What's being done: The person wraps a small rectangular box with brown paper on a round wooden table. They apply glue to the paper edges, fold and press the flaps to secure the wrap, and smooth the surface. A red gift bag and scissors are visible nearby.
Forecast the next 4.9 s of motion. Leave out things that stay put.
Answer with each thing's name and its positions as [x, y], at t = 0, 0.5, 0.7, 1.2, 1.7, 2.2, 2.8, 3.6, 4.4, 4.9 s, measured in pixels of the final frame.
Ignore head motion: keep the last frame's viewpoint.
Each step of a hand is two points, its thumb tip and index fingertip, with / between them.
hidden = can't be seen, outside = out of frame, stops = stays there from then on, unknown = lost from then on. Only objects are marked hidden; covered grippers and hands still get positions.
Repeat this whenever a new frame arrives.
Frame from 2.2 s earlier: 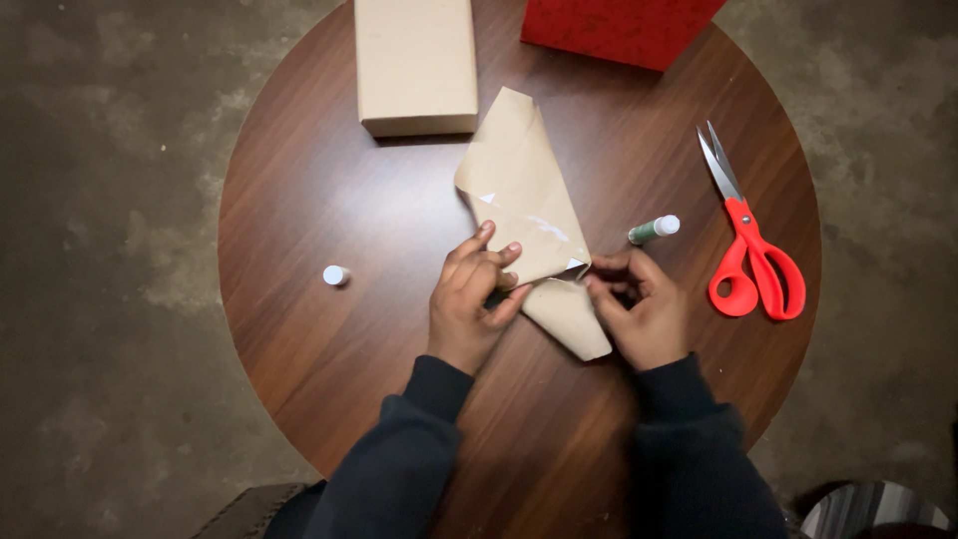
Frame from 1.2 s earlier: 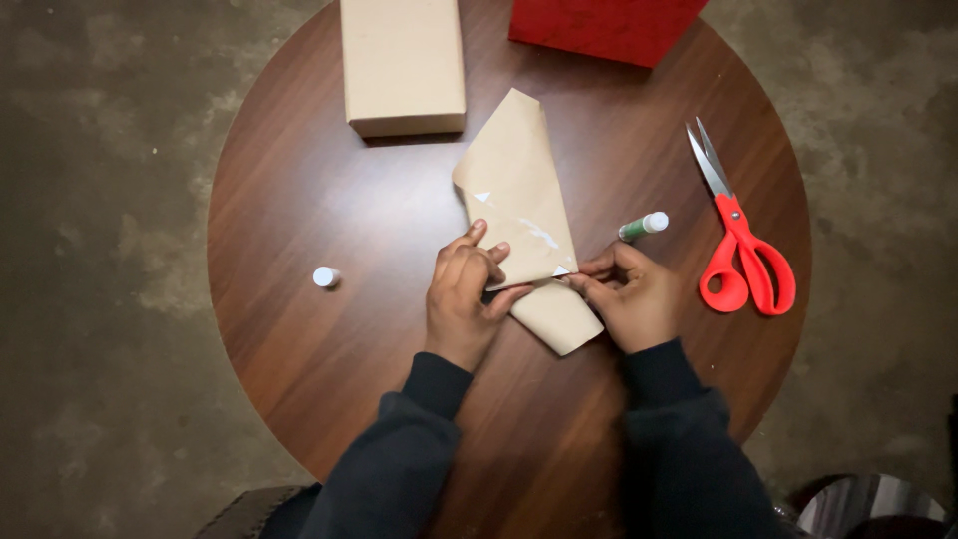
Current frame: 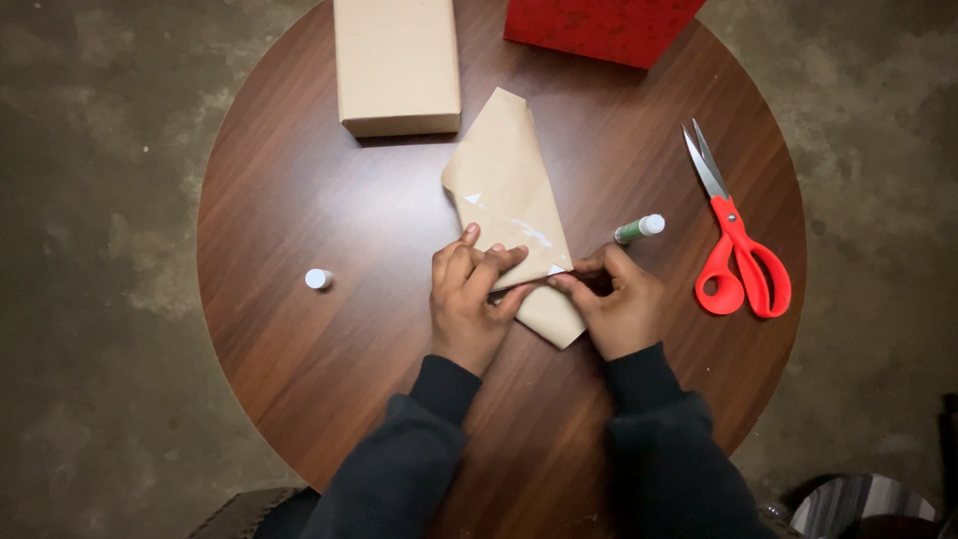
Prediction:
small box partly wrapped in brown paper: [513, 232] [514, 232] [517, 232] [516, 229] [514, 229] [517, 227] [510, 226] [562, 251] [563, 197] [544, 249]
left hand: [535, 281]/[522, 249] [528, 283]/[521, 246] [528, 294]/[523, 248] [506, 281]/[525, 247] [535, 284]/[518, 246] [511, 281]/[522, 248] [469, 277]/[468, 228] [490, 247]/[501, 217] [561, 273]/[572, 248] [522, 315]/[450, 168]
right hand: [556, 278]/[582, 270] [561, 273]/[583, 269] [562, 273]/[584, 269] [562, 270]/[582, 265] [561, 271]/[582, 265] [561, 270]/[581, 264] [555, 269]/[574, 233] [641, 233]/[632, 208] [594, 245]/[607, 207] [574, 299]/[577, 231]

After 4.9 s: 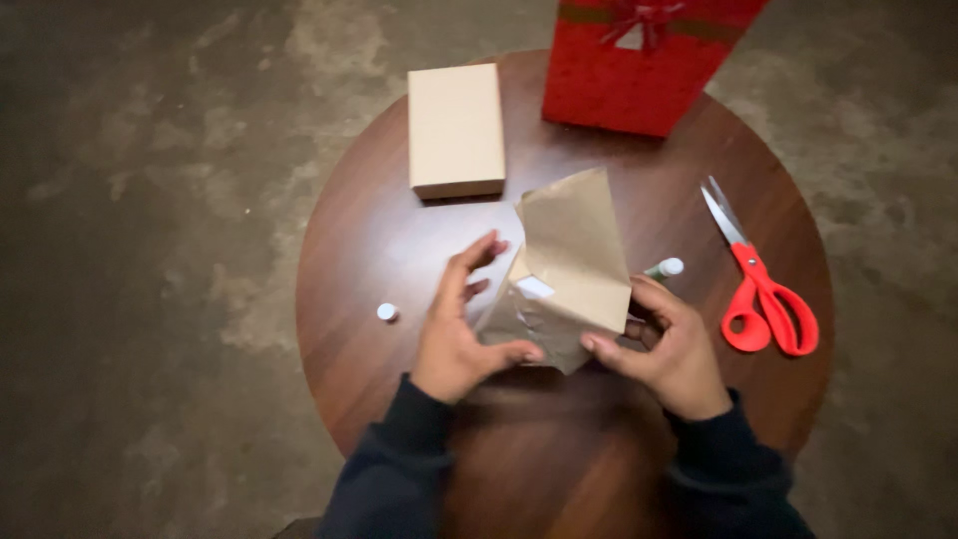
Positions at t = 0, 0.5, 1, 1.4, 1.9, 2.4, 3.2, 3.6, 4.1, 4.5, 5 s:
small box partly wrapped in brown paper: [564, 299] [556, 322] [553, 319] [552, 323] [553, 322] [563, 301] [588, 317] [573, 314] [547, 295] [591, 323] [603, 343]
green and white glue stick: [663, 271] [663, 271] [663, 271] [663, 271] [663, 271] hidden hidden hidden [658, 278] [713, 326] [692, 342]
left hand: [546, 355]/[487, 234] [567, 355]/[536, 282] [565, 346]/[533, 281] [569, 353]/[535, 288] [571, 350]/[533, 288] [557, 322]/[494, 254] [585, 379]/[557, 289] [566, 365]/[545, 277] [551, 341]/[511, 267] [567, 372]/[569, 309] [587, 393]/[584, 320]
right hand: [593, 343]/[594, 285] [587, 383]/[622, 315] [595, 374]/[600, 327] [589, 369]/[575, 321] [593, 363]/[576, 320] [606, 321]/[641, 255] [634, 337]/[661, 264] [634, 317]/[647, 254] [649, 296]/[669, 269] [723, 330]/[696, 298] [692, 357]/[674, 323]

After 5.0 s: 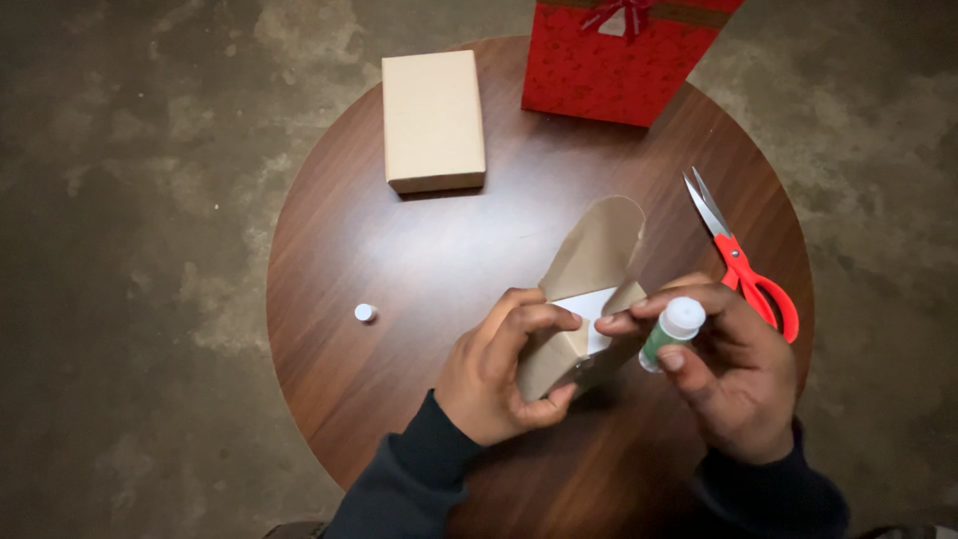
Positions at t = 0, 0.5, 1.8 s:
small box partly wrapped in brown paper: [582, 338] [598, 360] [599, 359]
green and white glue stick: [671, 335] [668, 307] [673, 329]
left hand: [568, 390]/[562, 316] [589, 412]/[583, 338] [586, 410]/[597, 323]
right hand: [671, 351]/[653, 316] [673, 318]/[646, 281] [623, 338]/[634, 324]

